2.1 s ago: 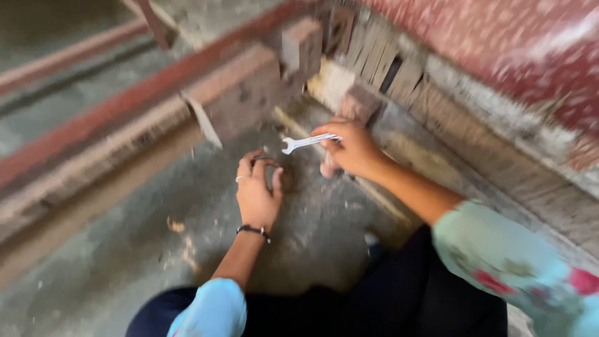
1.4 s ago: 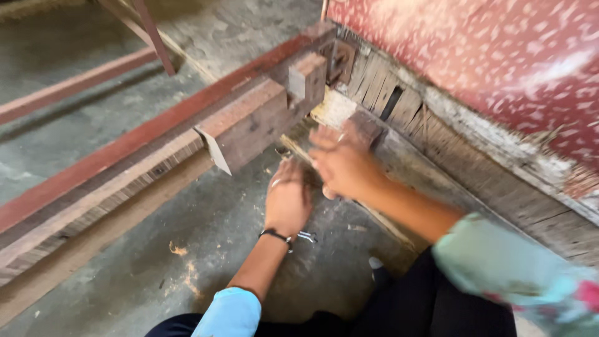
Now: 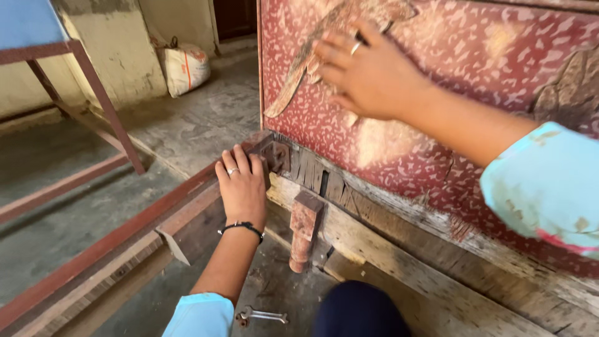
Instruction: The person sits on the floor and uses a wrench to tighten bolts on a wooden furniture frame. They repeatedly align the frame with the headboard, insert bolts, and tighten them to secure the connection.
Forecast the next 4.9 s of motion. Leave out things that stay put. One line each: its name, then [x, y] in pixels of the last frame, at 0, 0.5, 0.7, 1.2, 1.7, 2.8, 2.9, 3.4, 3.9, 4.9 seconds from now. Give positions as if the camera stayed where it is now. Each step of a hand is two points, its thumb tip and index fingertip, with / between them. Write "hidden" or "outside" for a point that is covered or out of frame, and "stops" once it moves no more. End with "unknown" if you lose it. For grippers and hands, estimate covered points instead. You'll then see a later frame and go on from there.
red patterned wooden headboard: [445, 159] [445, 160] [441, 167] [445, 168] [444, 167] [432, 165] [434, 166] [429, 158] [399, 150] [399, 150]
left hand: [255, 172]/[248, 152] [244, 170]/[234, 145] [247, 167]/[236, 142] [251, 183]/[236, 145] [261, 191]/[240, 140] [258, 184]/[246, 139] [260, 183]/[245, 136] [291, 171]/[261, 123] [289, 166]/[256, 114] [254, 112]/[276, 115]
right hand: [327, 105]/[315, 68] [329, 89]/[307, 64] [326, 80]/[315, 45] [335, 40]/outside [332, 43]/[363, 7] [331, 45]/[364, 1] [331, 44]/[365, 0] [333, 43]/outside unknown

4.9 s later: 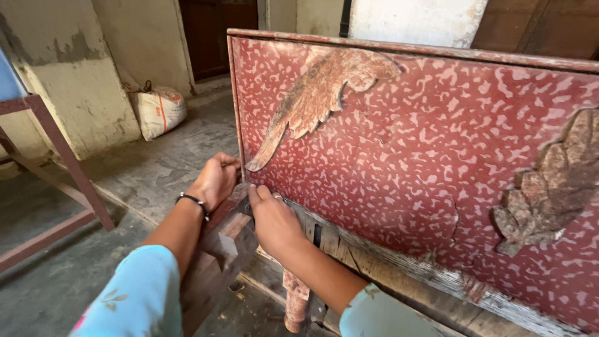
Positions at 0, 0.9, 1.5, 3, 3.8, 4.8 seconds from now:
small rusty metal nut: hidden outside outside [242, 234] [244, 228] hidden
left hand: [234, 158]/[258, 158] [243, 153]/[260, 155] [247, 162]/[265, 159] stops
right hand: [265, 212]/[256, 185] [283, 269]/[279, 264] outside [252, 237]/[257, 228] [279, 231]/[275, 227] [296, 226]/[285, 228]

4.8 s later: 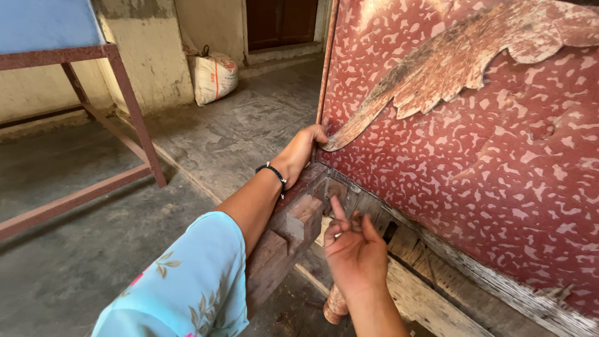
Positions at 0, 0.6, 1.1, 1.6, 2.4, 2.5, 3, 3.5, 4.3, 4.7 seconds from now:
right hand: [367, 216]/[357, 217] [366, 216]/[355, 218] [329, 204]/[331, 190] [328, 204]/[328, 190] [327, 209]/[326, 196] [330, 210]/[331, 199] [326, 208]/[326, 199] [325, 203]/[328, 191] [332, 197]/[336, 196] [334, 198]/[339, 202]

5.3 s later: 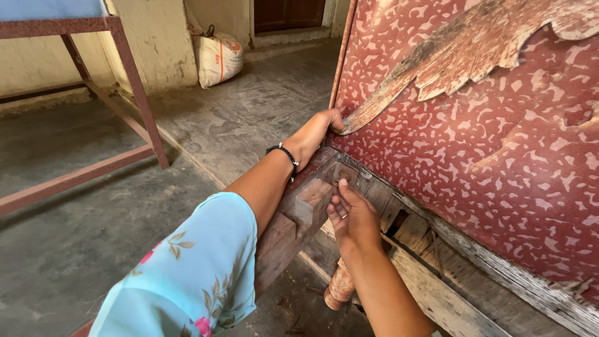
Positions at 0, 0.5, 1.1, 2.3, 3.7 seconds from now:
right hand: [342, 183]/[342, 186] [340, 185]/[344, 186] [342, 180]/[342, 183] [343, 183]/[343, 187] [331, 250]/[328, 238]

